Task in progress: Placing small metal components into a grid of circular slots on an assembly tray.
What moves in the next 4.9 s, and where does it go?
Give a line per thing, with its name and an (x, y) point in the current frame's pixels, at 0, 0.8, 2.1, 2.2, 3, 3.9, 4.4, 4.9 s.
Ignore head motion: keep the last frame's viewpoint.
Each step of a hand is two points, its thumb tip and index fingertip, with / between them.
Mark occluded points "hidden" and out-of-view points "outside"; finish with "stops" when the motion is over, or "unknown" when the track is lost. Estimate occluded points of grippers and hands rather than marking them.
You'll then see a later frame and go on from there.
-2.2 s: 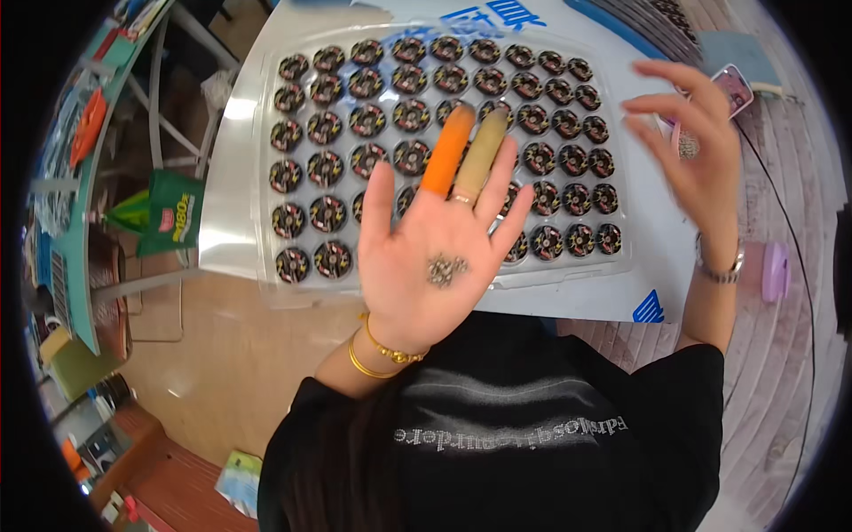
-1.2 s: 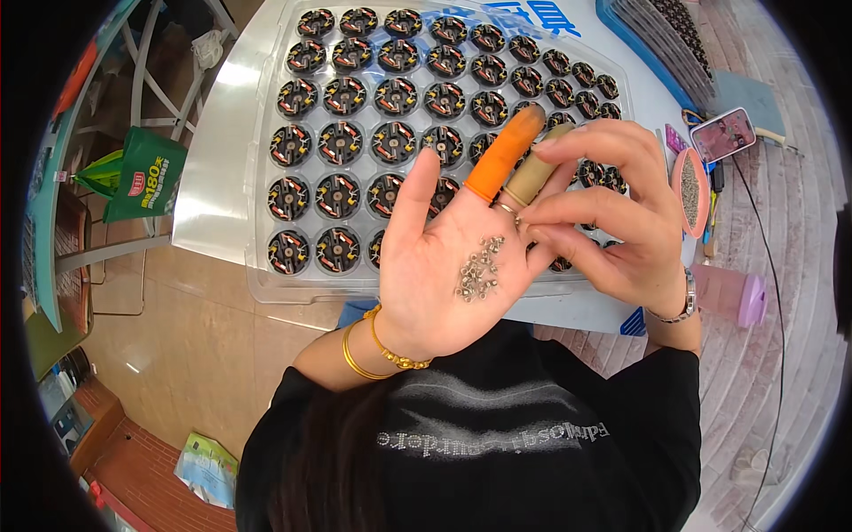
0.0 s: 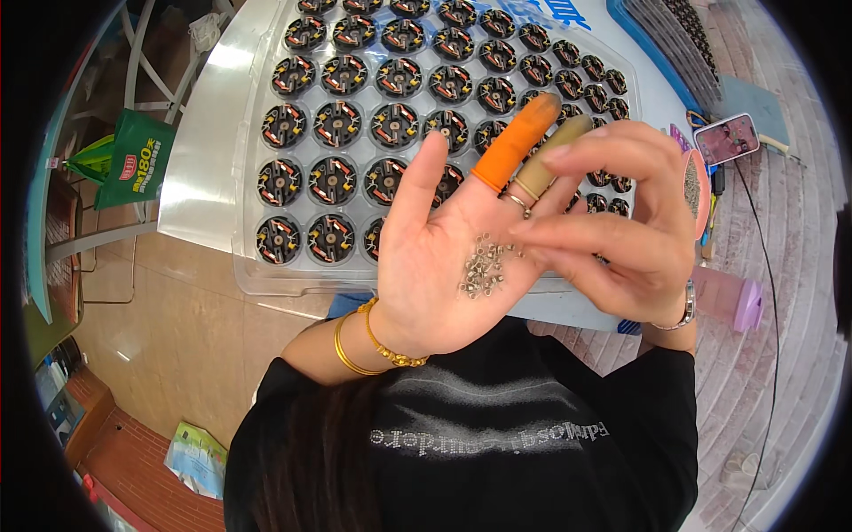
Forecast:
pile of small metal components: (483, 269) (487, 276) (499, 293) (500, 295) (486, 279) (488, 287) stops
right hand: (541, 252)/(533, 227) (544, 237)/(529, 207) (573, 64)/(574, 55) (566, 57)/(567, 49) (571, 60)/(559, 46) (525, 261)/(536, 236) (522, 264)/(522, 253) (582, 87)/(584, 73)

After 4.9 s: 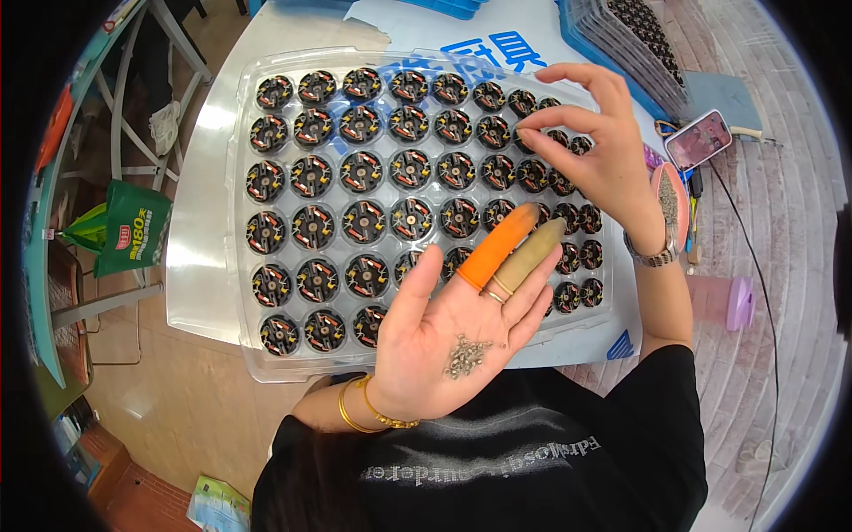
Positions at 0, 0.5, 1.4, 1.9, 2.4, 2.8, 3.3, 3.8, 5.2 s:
pile of small metal components: (466, 356) (467, 356) (455, 344) (452, 345) (450, 346) (451, 350) (451, 347) (455, 348) (517, 328)
right hand: (538, 136)/(538, 122) (536, 154)/(523, 140) (519, 325)/(503, 321) (529, 325)/(522, 318) (525, 329)/(522, 319) (556, 273)/(551, 254) (522, 325)/(520, 325) (513, 344)/(512, 340) (594, 231)/(581, 213)

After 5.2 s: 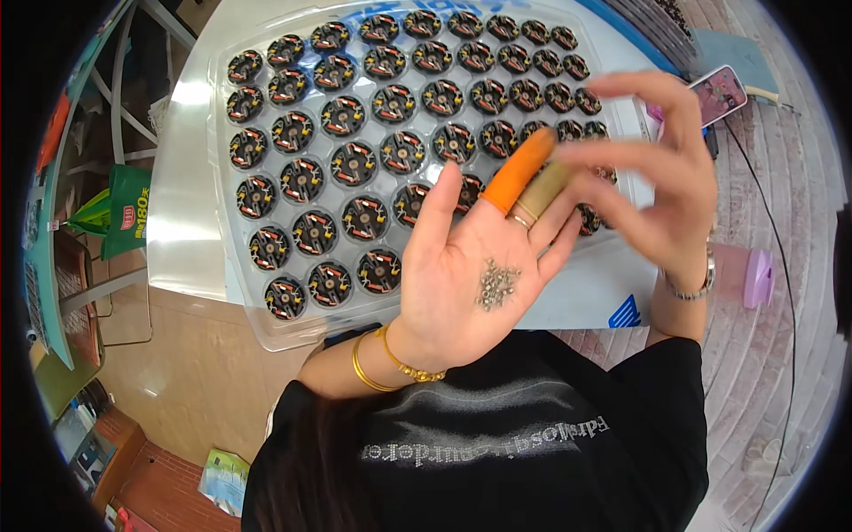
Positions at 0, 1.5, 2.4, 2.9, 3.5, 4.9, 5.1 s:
pile of small metal components: (497, 285) hidden (469, 330) (439, 319) (486, 336) (434, 308) (448, 306)
right hand: (591, 171)/(570, 146) (551, 166)/(552, 148) (523, 283)/(513, 263) (520, 286)/(512, 254) (523, 292)/(519, 281) (524, 258)/(512, 250) (524, 276)/(512, 276)

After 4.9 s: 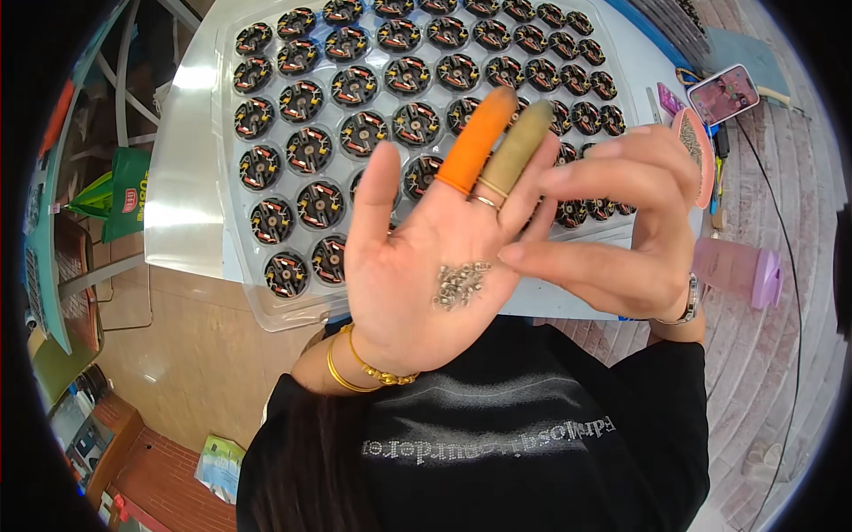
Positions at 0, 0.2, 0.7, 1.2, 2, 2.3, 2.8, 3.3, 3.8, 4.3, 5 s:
pile of small metal components: (458, 283) (471, 283) (428, 267) (422, 259) (484, 298) (504, 307) (505, 307) (505, 310) (459, 282) hidden hidden
left hand: (372, 134)/(496, 99) (397, 137)/(522, 111) (340, 125)/(463, 79) (331, 135)/(435, 72) (419, 148)/(538, 126) (451, 166)/(567, 152) (451, 170)/(573, 155) (455, 171)/(570, 157) (390, 142)/(502, 98) unknown
right hand: (546, 238)/(538, 227) (543, 257)/(535, 255) (572, 211)/(570, 196) (566, 177)/(567, 164) (534, 277)/(526, 266) (542, 269)/(528, 255) (534, 275)/(526, 265) (552, 280)/(548, 267) (610, 228)/(614, 214) (579, 228)/(581, 216) (586, 239)/(582, 223)

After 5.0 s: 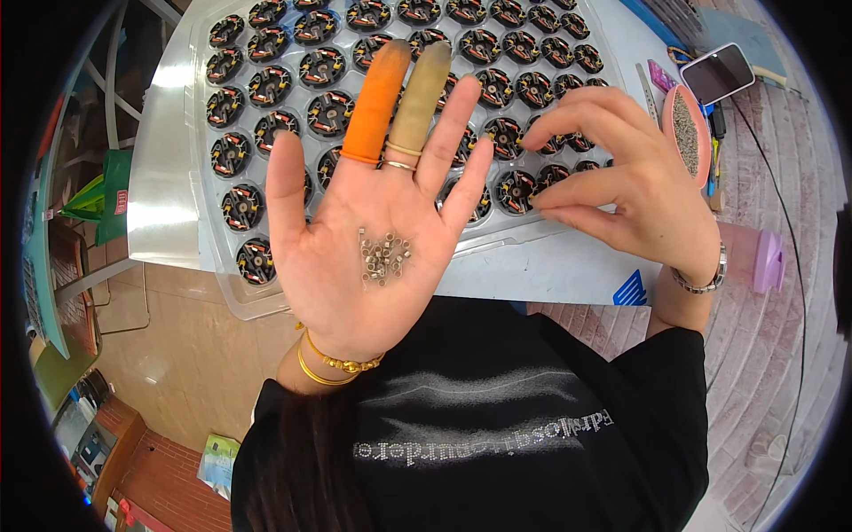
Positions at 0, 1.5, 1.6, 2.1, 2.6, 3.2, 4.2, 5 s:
pile of small metal components: hidden (456, 353) (453, 353) (461, 344) (466, 349) (462, 345) (463, 337) (456, 337)
right hand: (568, 214)/(562, 196) (485, 316)/(483, 292) (492, 316)/(487, 291) (499, 312)/(485, 293) (525, 313)/(519, 300) (529, 213)/(512, 199) (503, 327)/(490, 317) (508, 309)/(501, 298)

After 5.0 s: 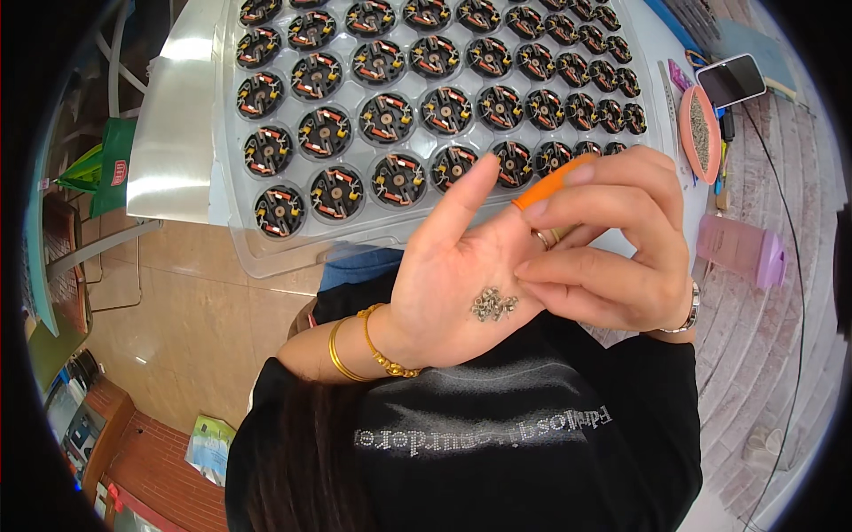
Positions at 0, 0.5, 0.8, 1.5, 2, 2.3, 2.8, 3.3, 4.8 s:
pile of small metal components: (493, 305) (494, 309) (496, 307) (487, 292) (483, 289) (491, 294) (487, 283) (488, 284) (474, 270)
left hand: (479, 147)/(598, 169) (498, 158)/(598, 184) (494, 151)/(604, 187) (466, 125)/(594, 142) (449, 120)/(590, 132) (459, 127)/(600, 145) (475, 125)/(598, 147) (483, 130)/(590, 156) (426, 94)/(566, 103)
right hand: (543, 278)/(542, 264) (554, 120)/(540, 106) (559, 128)/(537, 111) (537, 282)/(534, 249) (549, 250)/(553, 219) (550, 247)/(541, 226) (558, 220)/(551, 202) (542, 79)/(532, 61) (553, 217)/(546, 197)

